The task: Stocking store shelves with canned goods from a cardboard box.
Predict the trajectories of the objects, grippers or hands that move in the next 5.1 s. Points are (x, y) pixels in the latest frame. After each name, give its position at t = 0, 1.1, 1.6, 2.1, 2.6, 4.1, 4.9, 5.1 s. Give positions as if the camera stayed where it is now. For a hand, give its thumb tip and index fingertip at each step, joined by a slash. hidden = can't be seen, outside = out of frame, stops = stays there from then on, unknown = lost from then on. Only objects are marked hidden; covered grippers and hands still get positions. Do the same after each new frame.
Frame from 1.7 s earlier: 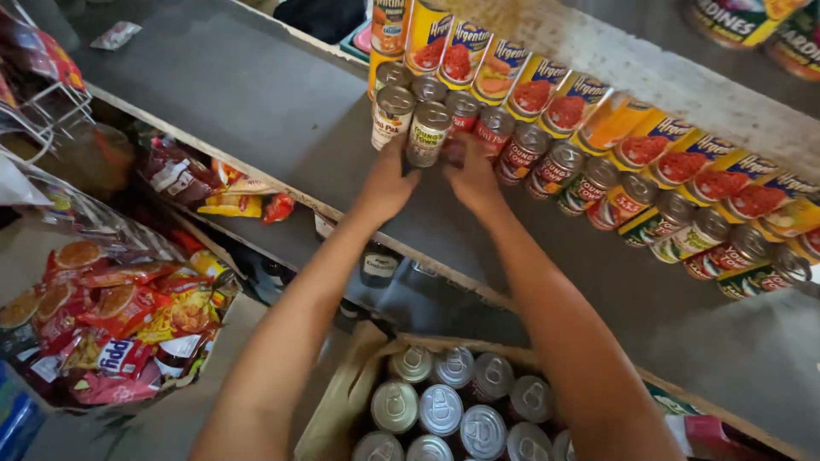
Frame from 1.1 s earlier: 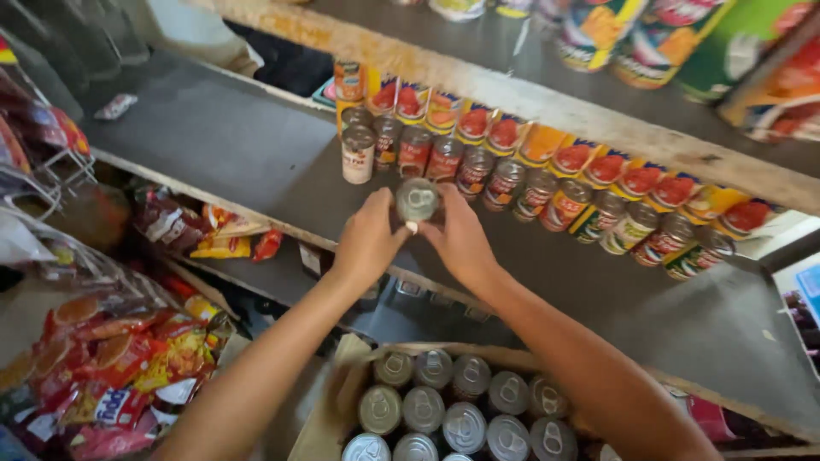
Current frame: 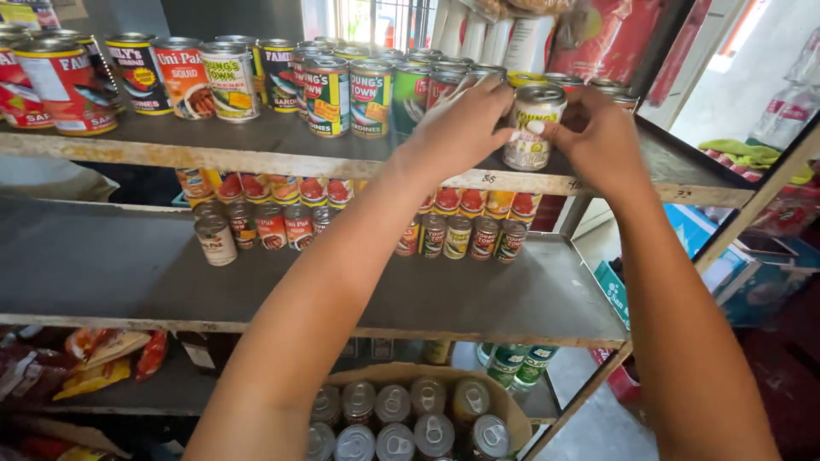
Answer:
white Young's Town mackerel can: (533, 127) (520, 117) (520, 117) (520, 117) (517, 115) (497, 111) stops
left hand: (517, 135)/(509, 96) (490, 125)/(494, 90) (487, 126)/(506, 92) (473, 114)/(498, 87) (504, 151)/(516, 129) (359, 253)/(369, 243) (201, 250)/(169, 234) (216, 261)/(179, 233)
right hand: (544, 125)/(566, 105) (645, 112)/(698, 94) (570, 129)/(601, 108) (559, 131)/(618, 107) (539, 135)/(539, 133) (479, 246)/(485, 258) (280, 279)/(268, 237) (242, 282)/(239, 235)

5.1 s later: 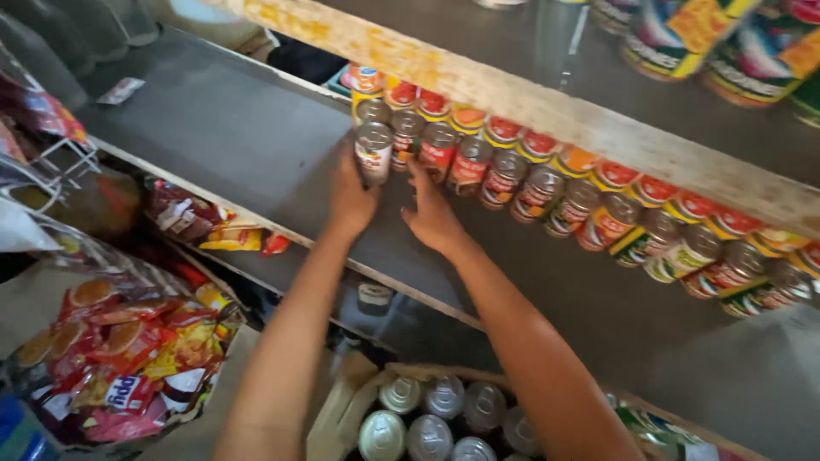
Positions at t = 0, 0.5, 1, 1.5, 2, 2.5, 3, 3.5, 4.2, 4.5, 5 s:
white Uni-Pak mackerel can: (373, 152) (387, 189) (467, 228) outside outside outside outside outside outside stops
green Young's Town sardines can: (766, 293) (766, 293) (766, 293) (766, 293) (766, 293) (766, 293) (766, 293) (766, 293) (766, 293) (766, 293) (799, 311)
left hand: (378, 178)/(350, 135) (391, 211)/(366, 178) (459, 253)/(442, 213) outside outside (797, 85)/outside outside (792, 164)/outside (774, 372)/outside (735, 320)/(792, 306) (783, 307)/(818, 279)
right hand: (401, 212)/(412, 155) (404, 218)/(406, 180) (460, 255)/(488, 218) outside outside outside outside outside outside outside (755, 309)/(799, 304)

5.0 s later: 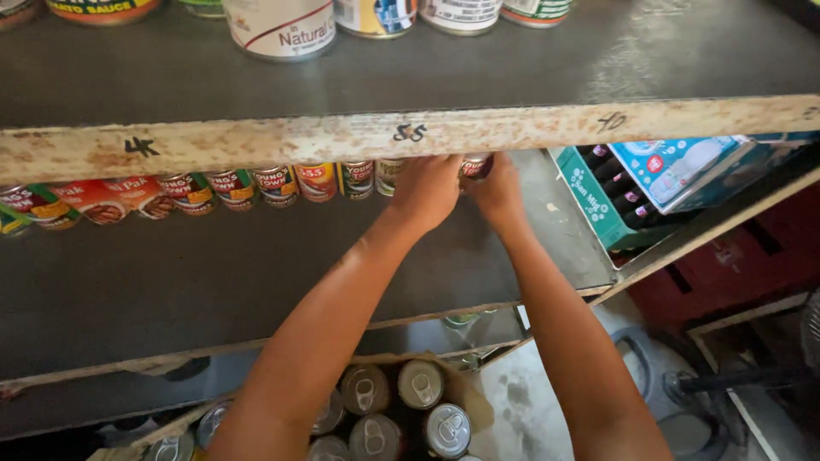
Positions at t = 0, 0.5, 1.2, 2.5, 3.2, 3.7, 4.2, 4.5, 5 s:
green Young's Town sardines can: (475, 165) (460, 249) hidden outside hidden hidden outside stops
red Young's Town sardines can: (418, 154) (418, 154) (418, 154) (418, 154) (418, 154) (419, 160) (425, 177) (417, 224) (252, 330)
left hand: (456, 172)/(462, 136) (442, 268)/(444, 228) unknown
right hand: (460, 177)/(483, 156) (456, 276)/(477, 242) unknown

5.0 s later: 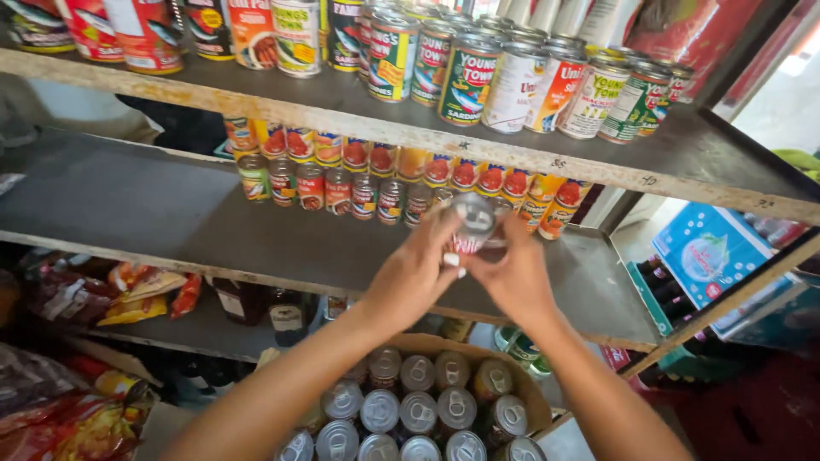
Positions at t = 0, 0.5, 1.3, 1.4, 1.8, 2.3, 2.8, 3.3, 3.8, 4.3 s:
red Young's Town sardines can: (469, 228) (440, 64) (422, 72) (422, 72) (420, 74) (433, 100) stops
white and green Young's Town can: (496, 217) (496, 217) (496, 217) (496, 217) (496, 217) (496, 217) (496, 217) (490, 225) (493, 240) (624, 221)
left hand: (461, 275)/(457, 218) (437, 119)/outside (426, 114)/(383, 27) (426, 112)/(369, 14) (420, 109)/(355, 32) unknown
right hand: (460, 255)/(480, 225) (434, 97)/(468, 60) (437, 106)/(457, 97) (438, 107)/(459, 98) (441, 105)/(458, 93) (519, 86)/(517, 93) (555, 213)/(555, 214) (500, 247)/(510, 230) (494, 253)/(506, 236) (600, 259)/(642, 214)

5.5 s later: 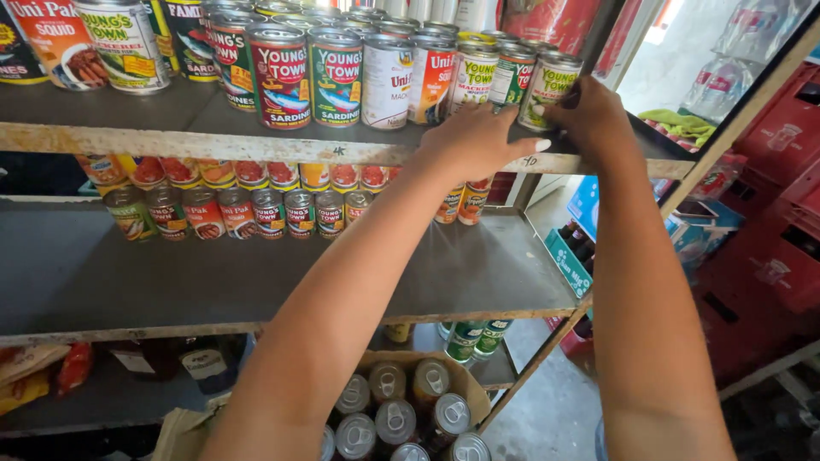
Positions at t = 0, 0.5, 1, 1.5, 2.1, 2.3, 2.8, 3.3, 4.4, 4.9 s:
dark green Young's Town sardines can: (381, 220) (381, 220) (381, 220) (381, 220) (381, 224) (385, 240) (421, 253) (532, 90) stops
left hand: (540, 143)/(511, 104) (546, 134)/(518, 88) (431, 227)/(440, 204) (372, 239)/(369, 217) (376, 249)/(364, 221) (380, 255)/(368, 235) (423, 266)/(399, 232) (515, 95)/(508, 61) (498, 147)/(506, 107) (502, 156)/(511, 107)
right hand: (545, 111)/(565, 94) (587, 84)/(609, 70) (525, 218)/(545, 207) (414, 232)/(418, 210) (381, 241)/(391, 220) (386, 260)/(398, 240) (421, 280)/(440, 240) (518, 108)/(543, 71) (514, 119)/(553, 116) (523, 113)/(553, 113)

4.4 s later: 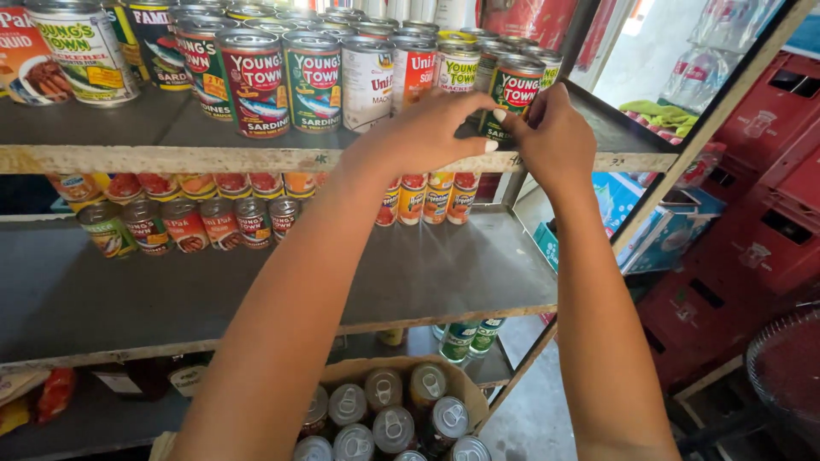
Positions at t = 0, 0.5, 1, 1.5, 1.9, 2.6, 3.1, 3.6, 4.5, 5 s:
red and yellow 555 can: (342, 220) (342, 220) (342, 220) (342, 220) (342, 228) (364, 248) (525, 90) (495, 88) (490, 84) (486, 122)
left hand: (487, 148)/(493, 107) (491, 157)/(498, 106) (470, 170)/(481, 130) (328, 252)/(330, 227) (326, 252)/(318, 216) (360, 268)/(338, 229) (494, 149)/(477, 88) (475, 137)/(464, 111) (482, 150)/(473, 100) (411, 214)/(420, 182)
right hand: (501, 118)/(541, 113) (510, 111)/(541, 110) (569, 117)/(619, 107) (396, 226)/(408, 204) (346, 253)/(358, 227) (369, 273)/(381, 242) (493, 141)/(536, 99) (488, 121)/(525, 95) (501, 116)/(508, 108) (521, 124)/(539, 105)

